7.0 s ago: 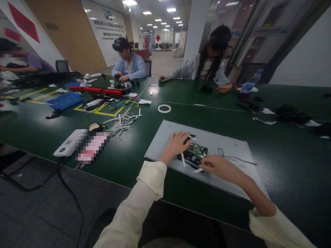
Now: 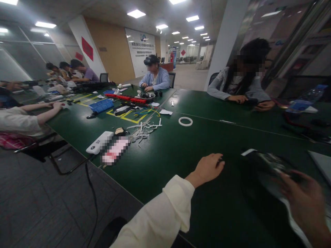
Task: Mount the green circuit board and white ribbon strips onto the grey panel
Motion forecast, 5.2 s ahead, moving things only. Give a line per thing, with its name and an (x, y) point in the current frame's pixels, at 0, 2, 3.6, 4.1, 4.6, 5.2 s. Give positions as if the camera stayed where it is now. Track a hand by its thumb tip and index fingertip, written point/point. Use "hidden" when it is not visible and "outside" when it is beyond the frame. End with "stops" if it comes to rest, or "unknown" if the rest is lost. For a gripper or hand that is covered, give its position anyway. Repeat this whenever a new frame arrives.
green circuit board in black bracket with cables: (272, 169) (225, 162) stops
white ribbon strip: (291, 217) (330, 170) (198, 160) (200, 160) (200, 160) (194, 158)
left hand: (225, 164)/(225, 156) (210, 154)/(210, 149) stops
right hand: (270, 170)/(278, 165) outside unknown

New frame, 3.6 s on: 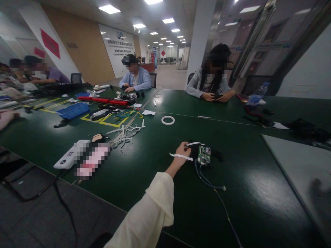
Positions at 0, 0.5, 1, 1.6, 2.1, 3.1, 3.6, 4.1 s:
grey metal panel: (305, 176) (305, 176) (305, 176) (305, 176) (305, 176) (305, 176) (284, 158) (288, 159)
white ribbon strip: hidden hidden hidden (179, 160) (176, 152) (180, 166) (178, 165) (175, 162)

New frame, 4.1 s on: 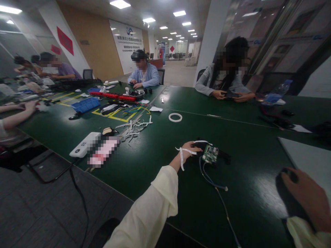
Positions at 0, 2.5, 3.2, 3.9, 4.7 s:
green circuit board in black bracket with cables: (210, 154) (197, 153) (201, 150) (199, 156) (201, 160)
grey metal panel: (309, 164) (217, 178) stops
white ribbon strip: (187, 151) (172, 144) (167, 149) (161, 154) (149, 162)
white ribbon strip: (182, 159) (169, 154) (162, 156) (155, 157) (142, 171)
left hand: (203, 151)/(200, 146) (189, 143)/(189, 142) unknown
right hand: (283, 173)/(286, 170) (218, 190)/(212, 192) (219, 171)/(213, 163) (210, 182)/(209, 178) (209, 187)/(213, 184)

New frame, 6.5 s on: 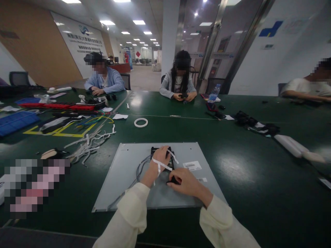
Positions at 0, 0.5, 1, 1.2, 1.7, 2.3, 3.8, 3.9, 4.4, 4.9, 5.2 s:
white ribbon strip: (162, 164) (163, 165) (164, 164) (164, 164) (165, 163) (136, 178) (181, 162) (175, 164) (172, 173) (173, 174) (170, 176)
white ribbon strip: (159, 170) (160, 170) (161, 169) (162, 168) (163, 166) (129, 188) (138, 178) (136, 186) (151, 200) (159, 192) (151, 198)
left hand: (168, 154)/(171, 147) (168, 155)/(170, 148) (169, 154)/(170, 149) (169, 154)/(170, 149) (170, 155)/(169, 148) (146, 170)/(147, 158) (147, 149)/(150, 147) (150, 152)/(154, 155) (166, 170)/(165, 177) (167, 175)/(164, 176) (158, 177)/(157, 179)
right hand: (170, 184)/(171, 182) (177, 166)/(173, 155) (176, 168)/(172, 157) (177, 171)/(172, 160) (181, 171)/(174, 164) (183, 171)/(177, 166) (188, 163)/(188, 169) (186, 164)/(187, 170) (179, 169)/(182, 174) (178, 172)/(185, 172) (183, 172)/(185, 171)

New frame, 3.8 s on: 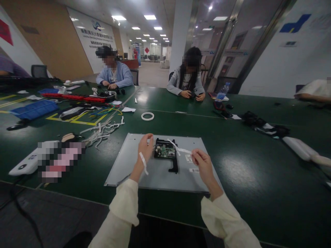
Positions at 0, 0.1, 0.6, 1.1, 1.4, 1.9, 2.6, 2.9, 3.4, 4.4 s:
white ribbon strip: (184, 151) (178, 153) (175, 161) stops
white ribbon strip: (144, 163) (142, 168) (154, 182) (162, 177) (155, 181) (145, 182) (155, 173) (151, 165) (148, 154) (148, 151)
left hand: (154, 138)/(156, 137) (156, 140)/(159, 144) (170, 158)/(168, 165) (170, 163)/(168, 164) (162, 163)/(160, 166) (157, 149)/(154, 160) (154, 160)/(157, 168) (150, 155)/(150, 159) (140, 142)/(147, 143) (150, 144)/(149, 144)
right hand: (191, 152)/(190, 158) (189, 153)/(189, 159) (181, 159)/(184, 164) (181, 161)/(187, 163) (185, 162)/(187, 161) (151, 185)/(149, 194) (156, 182)/(157, 192) (154, 172)/(155, 182) (152, 165)/(153, 173) (147, 176)/(152, 182)

